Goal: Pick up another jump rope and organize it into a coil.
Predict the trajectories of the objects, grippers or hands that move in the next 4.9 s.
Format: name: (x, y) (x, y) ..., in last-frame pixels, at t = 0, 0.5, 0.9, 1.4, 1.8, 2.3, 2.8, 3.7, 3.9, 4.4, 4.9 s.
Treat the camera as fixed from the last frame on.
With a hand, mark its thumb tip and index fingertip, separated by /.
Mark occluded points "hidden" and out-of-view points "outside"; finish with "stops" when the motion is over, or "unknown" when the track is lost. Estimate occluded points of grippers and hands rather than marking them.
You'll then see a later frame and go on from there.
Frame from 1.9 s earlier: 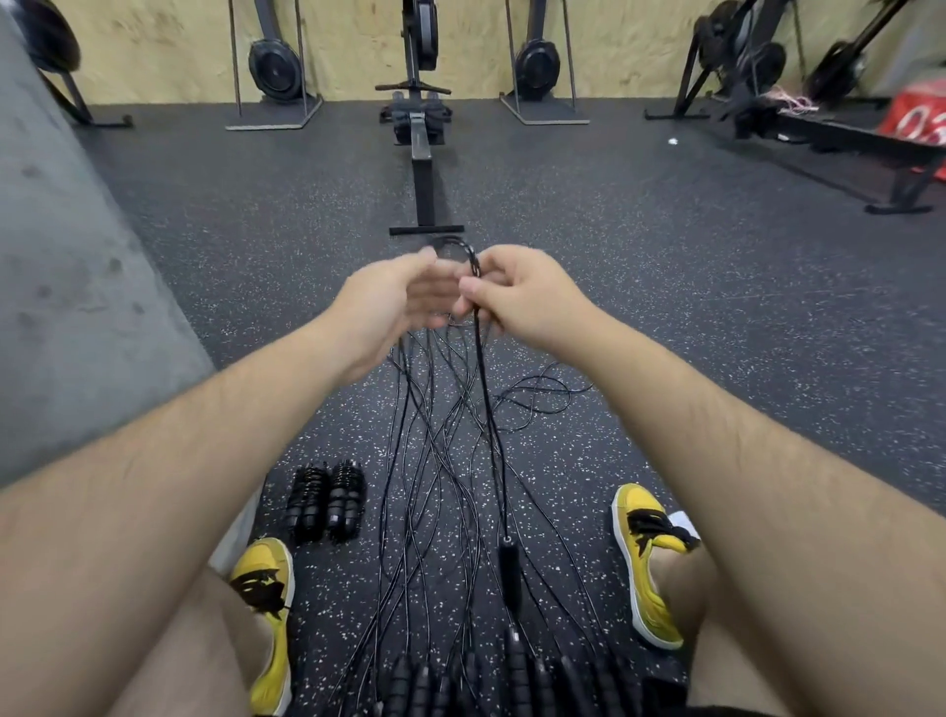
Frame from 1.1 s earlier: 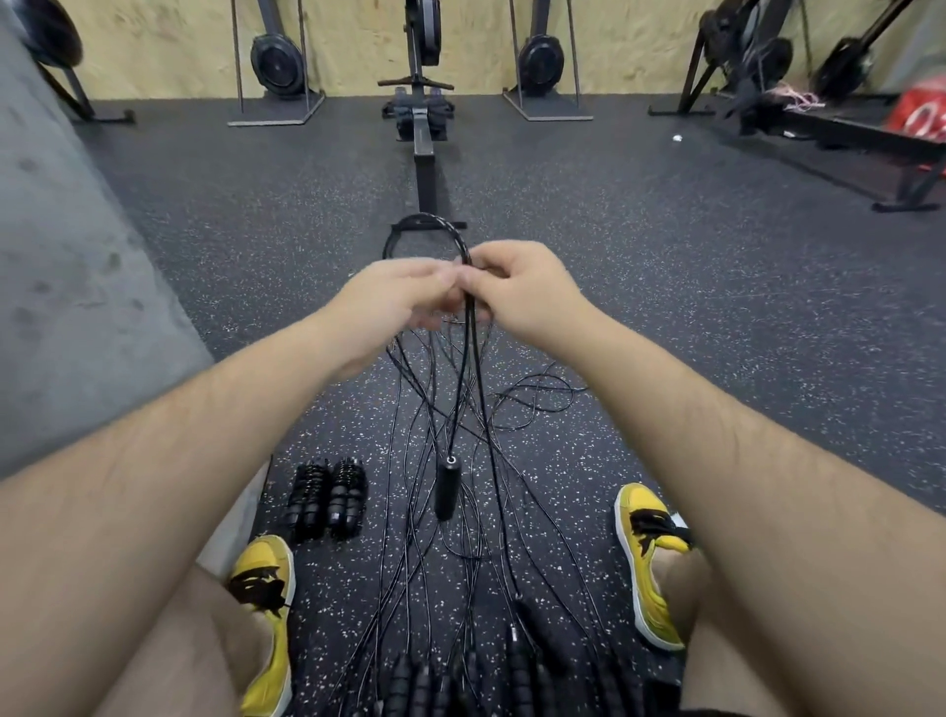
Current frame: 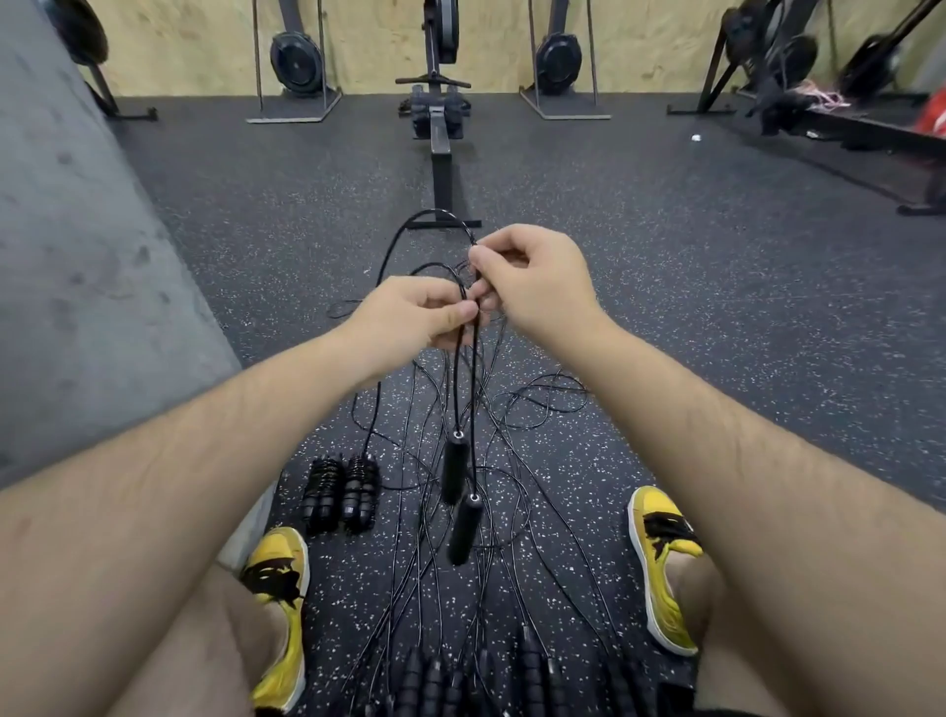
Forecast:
black jump rope with foam handles: (458, 444) (465, 431) (467, 428) (474, 422) (476, 419) (479, 405) (465, 349) (476, 298) (471, 309) (461, 260) (393, 258)
left hand: (465, 313)/(463, 326) (464, 260)/(472, 266) (483, 307)/(479, 323) (471, 250)/(472, 267) (474, 290)/(483, 306) (509, 330)/(511, 338) (475, 269)/(476, 280) (451, 323)/(444, 288) (446, 336)/(441, 299) (453, 288)/(433, 252) (414, 312)/(380, 249)
right hand: (481, 256)/(474, 263) (480, 332)/(482, 331) (486, 264)/(484, 269) (462, 358)/(460, 354) (465, 327)/(467, 330) (489, 297)/(497, 308) (436, 385)/(518, 267) (492, 329)/(506, 275) (495, 331)/(501, 290) (342, 379)/(367, 332) (442, 303)/(452, 329)

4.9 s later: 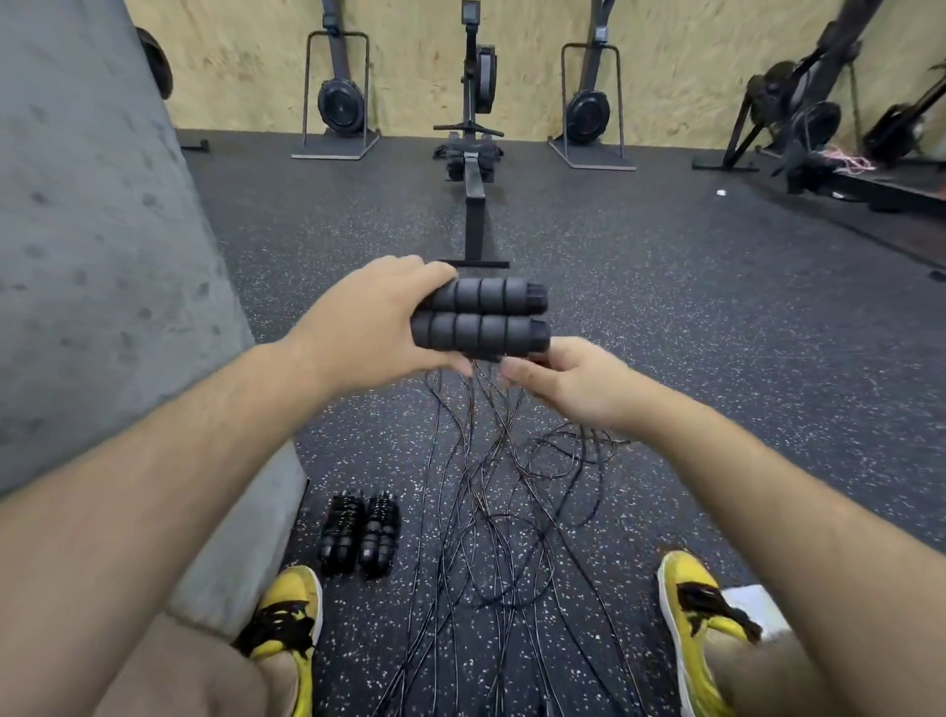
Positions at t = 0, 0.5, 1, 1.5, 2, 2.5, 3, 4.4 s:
black jump rope with foam handles: (458, 316) (506, 347) (510, 367) (537, 339) (507, 373) (549, 344) (514, 381) (561, 365)
left hand: (477, 371)/(446, 306) (514, 409)/(475, 324) (525, 401)/(504, 339) (563, 379)/(530, 329) (520, 407)/(495, 348) (563, 394)/(556, 330) (512, 416)/(509, 361) (554, 432)/(561, 352)
right hand: (503, 363)/(510, 389) (547, 362)/(578, 378) (589, 340)/(581, 342) (554, 382)/(541, 394) (574, 356)/(575, 367) (555, 382)/(543, 408) (556, 362)/(569, 366) (580, 379)/(560, 383)

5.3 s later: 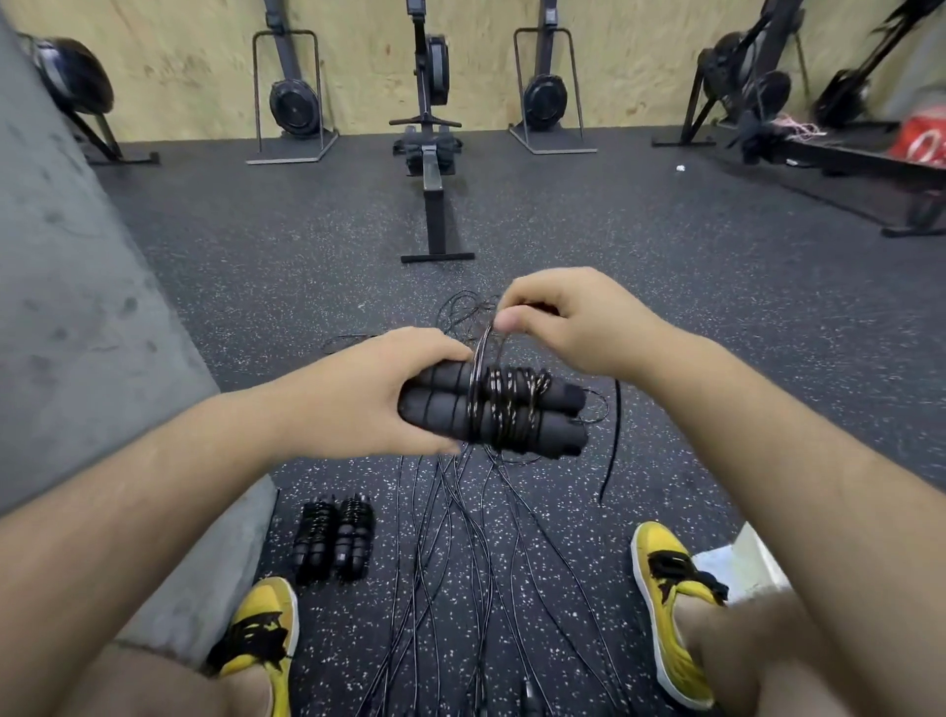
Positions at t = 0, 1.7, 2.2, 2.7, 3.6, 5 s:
black jump rope with foam handles: (485, 405) (441, 363) (520, 364) (423, 258) (409, 243) (385, 224)
left hand: (461, 453)/(469, 384) (379, 392)/(395, 349) (495, 416)/(494, 364) (449, 303)/(398, 216) (427, 240)/(393, 182) (374, 242)/(367, 166)
right hand: (490, 319)/(499, 333) (429, 433)/(451, 446) (507, 336)/(504, 339) (446, 336)/(446, 344) (424, 288)/(434, 183) (414, 287)/(412, 285)

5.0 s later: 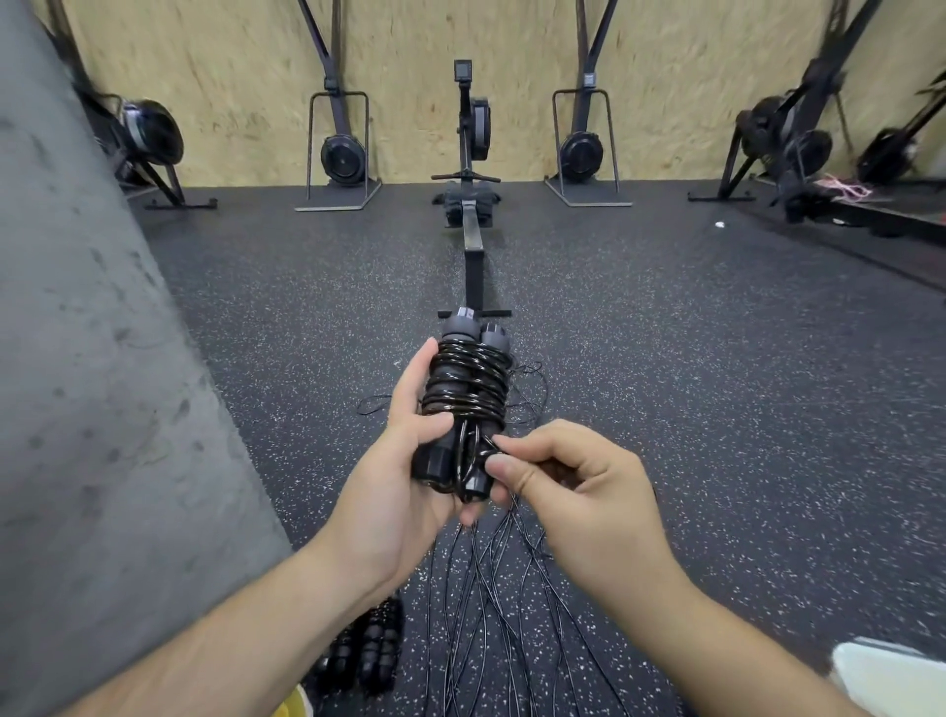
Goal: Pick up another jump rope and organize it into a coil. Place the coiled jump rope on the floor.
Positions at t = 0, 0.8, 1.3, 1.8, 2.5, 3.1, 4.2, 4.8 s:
black jump rope with foam handles: (467, 396) (489, 419) (513, 413) (506, 411) (498, 408) (459, 411) (397, 549) (403, 612)
left hand: (456, 420)/(451, 332) (479, 448)/(472, 353) (506, 450)/(492, 358) (497, 435)/(488, 358) (511, 432)/(469, 352) (487, 431)/(452, 398) (346, 611)/(353, 547) (387, 694)/(394, 641)
right hand: (494, 463)/(495, 469) (505, 486)/(501, 470) (503, 484)/(497, 487) (517, 466)/(494, 447) (510, 458)/(504, 463) (494, 456)/(478, 459) (404, 566)/(405, 574) (404, 650)/(416, 637)

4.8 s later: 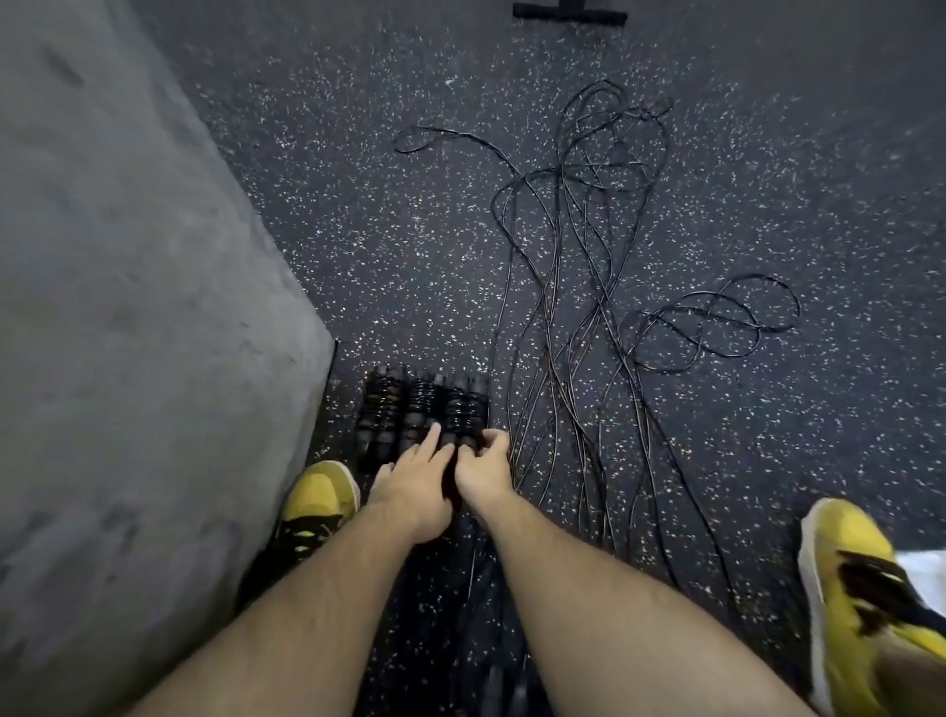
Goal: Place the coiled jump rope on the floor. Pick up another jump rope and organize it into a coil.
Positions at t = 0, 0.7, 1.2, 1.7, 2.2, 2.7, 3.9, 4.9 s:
black jump rope with foam handles: (466, 412) (460, 434) stops
black jump rope with foam handles: hidden hidden hidden hidden hidden hidden (656, 524) outside
left hand: (442, 496)/(450, 439) (498, 545)/(489, 529) (537, 531)/(535, 526) (546, 508)/(513, 472) (536, 495)/(535, 504) (524, 495)/(494, 472) (671, 436)/(700, 467) unknown
right hand: (462, 449)/(475, 437) (506, 504)/(510, 502) (596, 524)/(595, 505) (595, 520)/(602, 509) (592, 483)/(584, 498) (582, 500)/(596, 474) (666, 374)/(641, 413) unknown

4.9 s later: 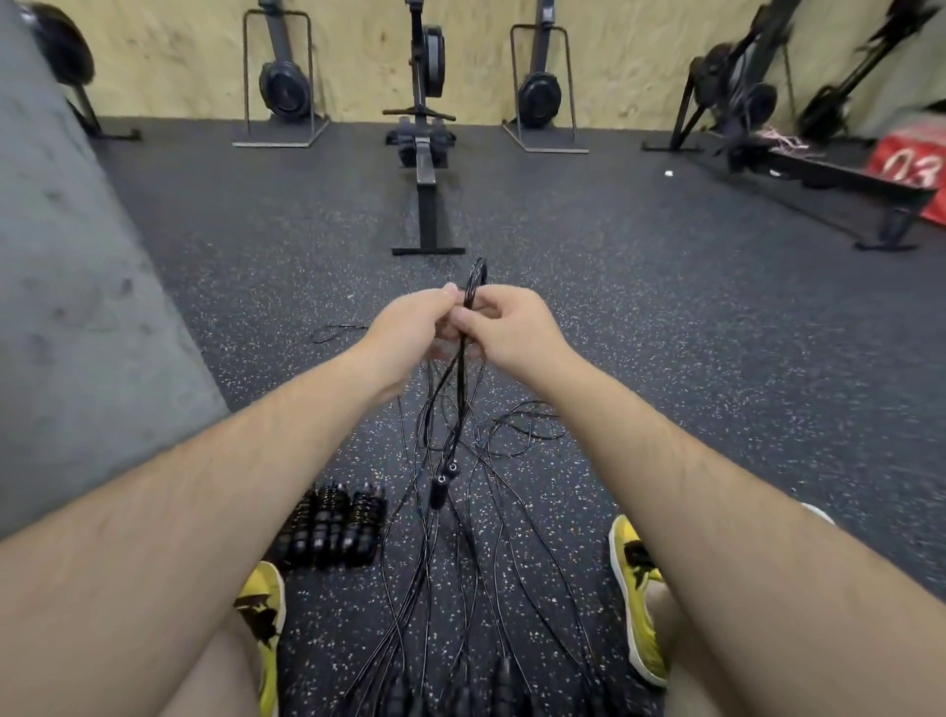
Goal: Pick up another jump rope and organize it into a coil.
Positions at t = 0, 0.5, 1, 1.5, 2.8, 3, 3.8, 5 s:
black jump rope with foam handles: (455, 429) (465, 457) (462, 453) (468, 446) (446, 384) (461, 356) (461, 318) (398, 315)
left hand: (454, 291)/(478, 311) (472, 323)/(481, 334) (468, 398)/(483, 392) (477, 289)/(479, 301) (453, 304)/(473, 324) (450, 290)/(472, 309) (430, 336)/(428, 304) (413, 368)/(380, 303)
right hand: (452, 313)/(454, 325) (485, 332)/(469, 333) (461, 326)/(485, 348) (447, 369)/(458, 375) (410, 427)/(481, 331) (457, 397)/(482, 323) (482, 338)/(489, 299) (448, 338)/(453, 352)

